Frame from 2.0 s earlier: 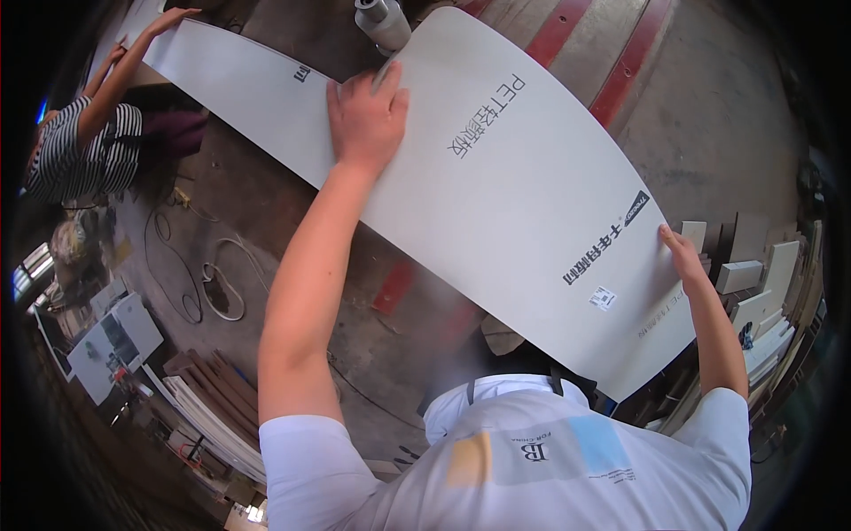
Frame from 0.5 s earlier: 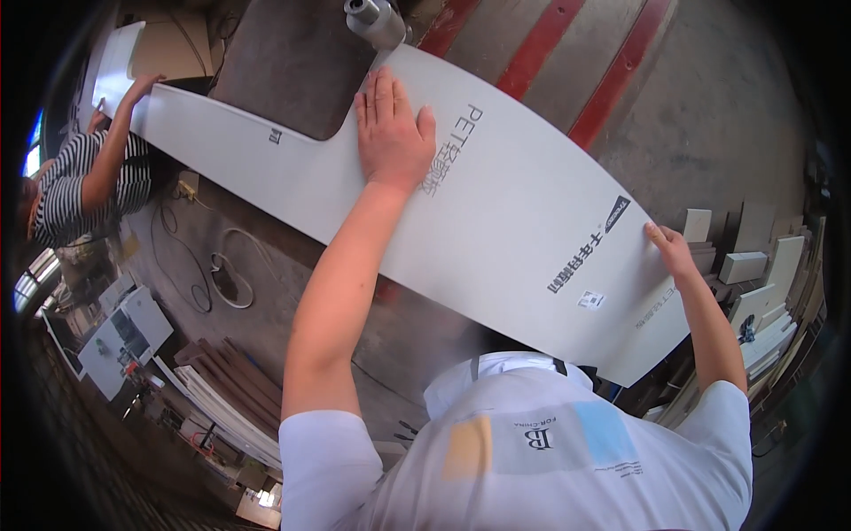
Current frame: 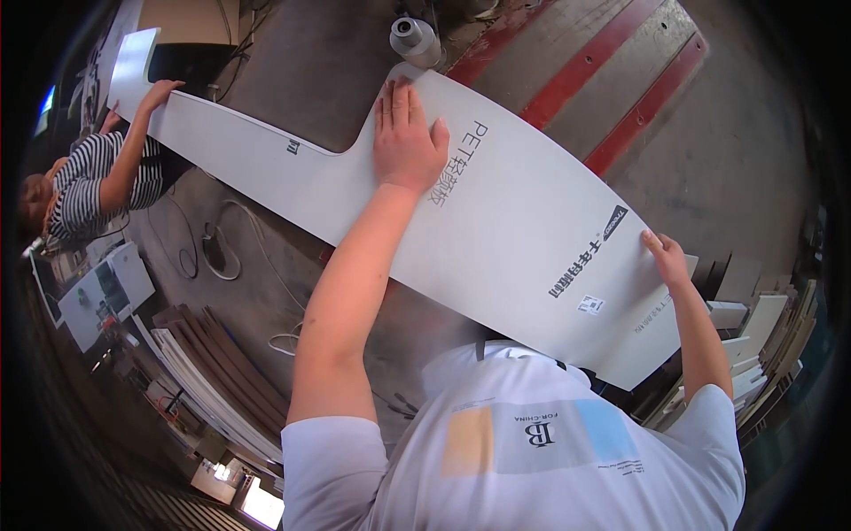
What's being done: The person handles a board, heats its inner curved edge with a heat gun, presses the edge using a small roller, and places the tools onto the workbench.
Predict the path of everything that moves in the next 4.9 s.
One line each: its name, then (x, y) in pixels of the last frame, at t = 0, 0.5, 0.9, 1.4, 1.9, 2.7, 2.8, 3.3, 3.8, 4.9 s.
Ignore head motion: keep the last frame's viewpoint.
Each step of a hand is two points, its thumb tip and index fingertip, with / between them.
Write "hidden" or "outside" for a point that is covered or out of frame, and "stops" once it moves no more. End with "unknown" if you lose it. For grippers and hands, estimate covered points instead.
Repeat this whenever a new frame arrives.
white board with curved cutout: (432, 212) (448, 193) (457, 190) (461, 196) (476, 203) (514, 237) (507, 233) (458, 206) (498, 226) (520, 220)
left hand: (438, 119)/(408, 83) (431, 111)/(397, 83) (429, 111)/(395, 91) (422, 109)/(384, 95) (423, 132)/(381, 122) (518, 166)/(457, 160) (516, 164)/(456, 159) unknown
right hand: (644, 232)/(649, 246) (577, 212)/(597, 167) (578, 192)/(598, 142) (584, 172)/(597, 119) (585, 173)/(590, 119) (614, 178)/(609, 122) (664, 161)/(673, 115) (742, 186)/(734, 189) (742, 173)/(735, 181) (740, 169)/(732, 177)

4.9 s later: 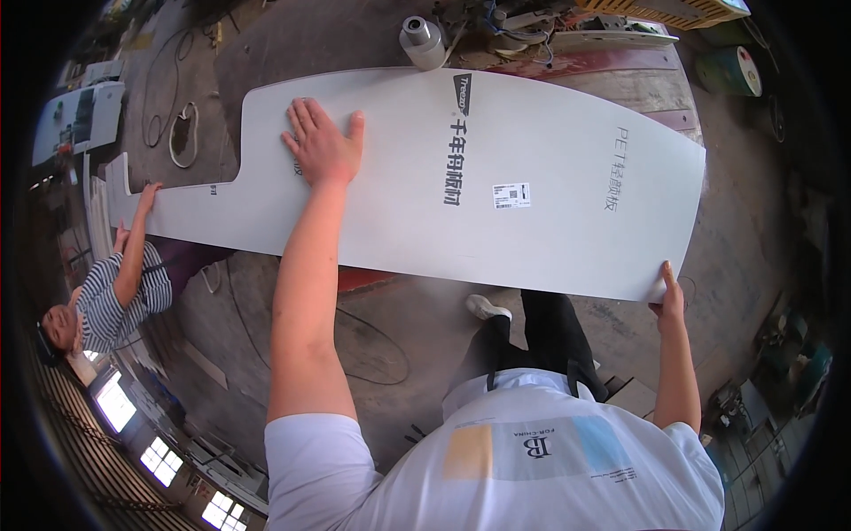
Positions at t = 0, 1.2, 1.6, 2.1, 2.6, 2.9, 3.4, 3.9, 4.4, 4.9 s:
white board with curved cutout: (352, 173) (378, 176) (388, 172) (380, 172) (394, 172) (418, 176) (415, 170) (410, 167) (430, 173) (439, 171)
left hand: (358, 116)/(306, 100) (497, 150)/(441, 111) (494, 148)/(440, 108) unknown
right hand: (667, 262)/(656, 272) (666, 259)/(653, 270) (667, 260)/(652, 276) (665, 259)/(648, 276) (660, 258)/(642, 278) (656, 256)/(638, 274) (646, 253)/(630, 276) (653, 208)/(661, 177) (627, 201)/(643, 158) (618, 195)/(637, 152)

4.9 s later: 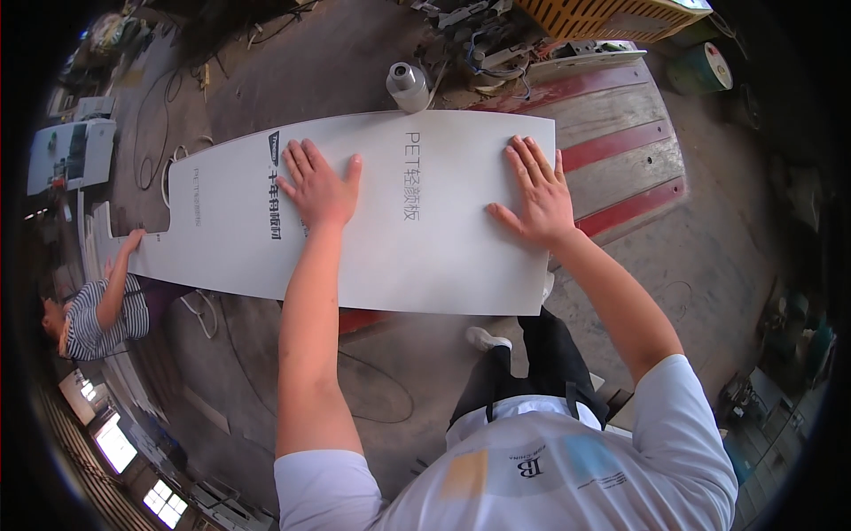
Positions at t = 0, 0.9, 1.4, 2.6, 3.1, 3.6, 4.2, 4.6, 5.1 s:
white board with curved cutout: (277, 212) (276, 215) (274, 209) (292, 205) (286, 209) (284, 211) (233, 221) (245, 211) (199, 251)
right hand: (497, 202)/(514, 145) (483, 194)/(500, 141) (475, 192)/(490, 139) (458, 184)/(473, 137) (453, 180)/(463, 133) (441, 169)/(447, 124) (417, 124)/(416, 91) (415, 147)/(427, 125) (197, 234)/(196, 220)

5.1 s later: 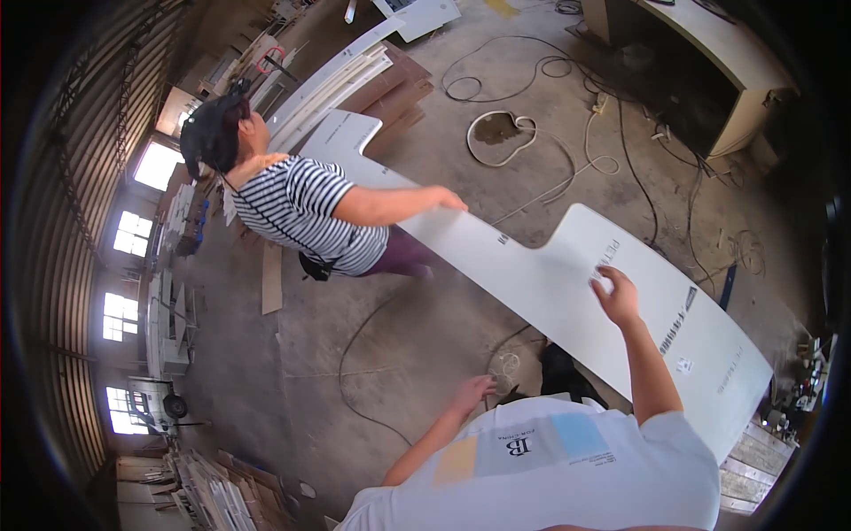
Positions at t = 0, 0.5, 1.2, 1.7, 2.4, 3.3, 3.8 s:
white board with curved cutout: (572, 292) (543, 300) (502, 258) (518, 260) (506, 247) (594, 122) (656, 93)
left hand: (488, 378)/(490, 374) (426, 260)/(439, 257) (400, 178)/(424, 169) (399, 203)/(418, 198) (428, 159)/(449, 160) (505, 22)/(528, 21) (568, 51)/(571, 49)
right hand: (594, 283)/(601, 269) (501, 250)/(513, 257) (481, 236)/(500, 238) (487, 238)/(506, 238) (482, 209)/(500, 216) (556, 97)/(569, 97) outside

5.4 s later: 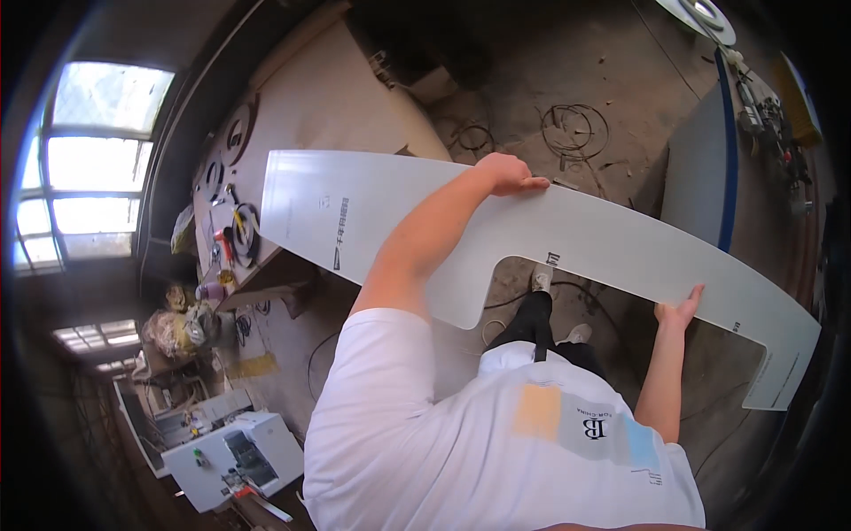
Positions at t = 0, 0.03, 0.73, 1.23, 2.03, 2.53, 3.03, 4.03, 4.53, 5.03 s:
white board with curved cutout: (519, 219) (524, 217) (584, 218) (561, 204) (495, 225) stops
orange heat gun: (223, 244) (223, 244) (223, 244) (223, 244) (223, 244) (223, 244) (229, 236) (327, 217) (347, 195) (339, 196)
left hand: (541, 188)/(515, 191) (541, 183)/(516, 187) (537, 166)/(515, 169) (572, 258)/(570, 249) (374, 314)/(378, 316) (244, 251)/(241, 252) (237, 248)/(233, 253) (331, 245)/(321, 231) (355, 222)/(338, 211) (352, 223)/(337, 211)
right hand: (701, 287)/(689, 272) (699, 281)/(687, 267) (679, 248)/(666, 245) (668, 266)/(655, 268) (572, 292)/(575, 297) (536, 307)/(540, 317) (516, 336)/(519, 349) (481, 328)/(491, 332) (539, 280)/(533, 285) (546, 247)/(534, 248)

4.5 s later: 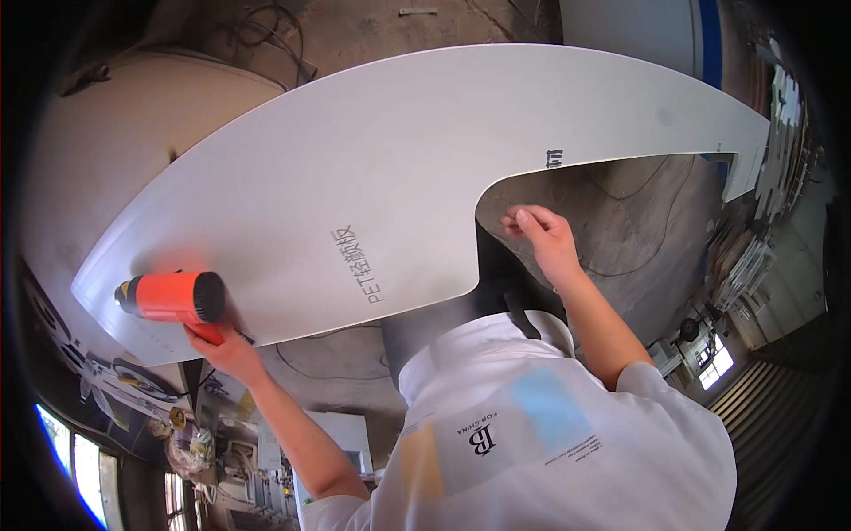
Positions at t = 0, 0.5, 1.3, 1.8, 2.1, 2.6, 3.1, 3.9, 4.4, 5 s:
orange heat gun: (173, 299) (168, 309) (167, 311) (167, 307) (172, 300) (343, 415) (366, 407) (305, 392) (328, 413) (317, 419)
small black-handled roller: (99, 363) (99, 363) (99, 363) (99, 363) (99, 363) (99, 363) (99, 363) (99, 363) (99, 363) (97, 392)
left hand: (216, 314)/(186, 320) (214, 318)/(185, 322) (211, 321)/(184, 323) (213, 316)/(184, 324) (215, 312)/(183, 324) (373, 384)/(351, 390) (399, 376)/(384, 384) (327, 372)/(331, 373) (346, 395)/(355, 397) (334, 401)/(340, 399)
right hand: (523, 212)/(509, 213) (534, 178)/(507, 182) (480, 210)/(483, 188) (518, 168)/(497, 100) (512, 161)/(474, 96) (498, 148)/(469, 87) (502, 147)/(475, 72) (172, 310)/(174, 299) (109, 364)/(107, 349) (100, 380)/(102, 373)

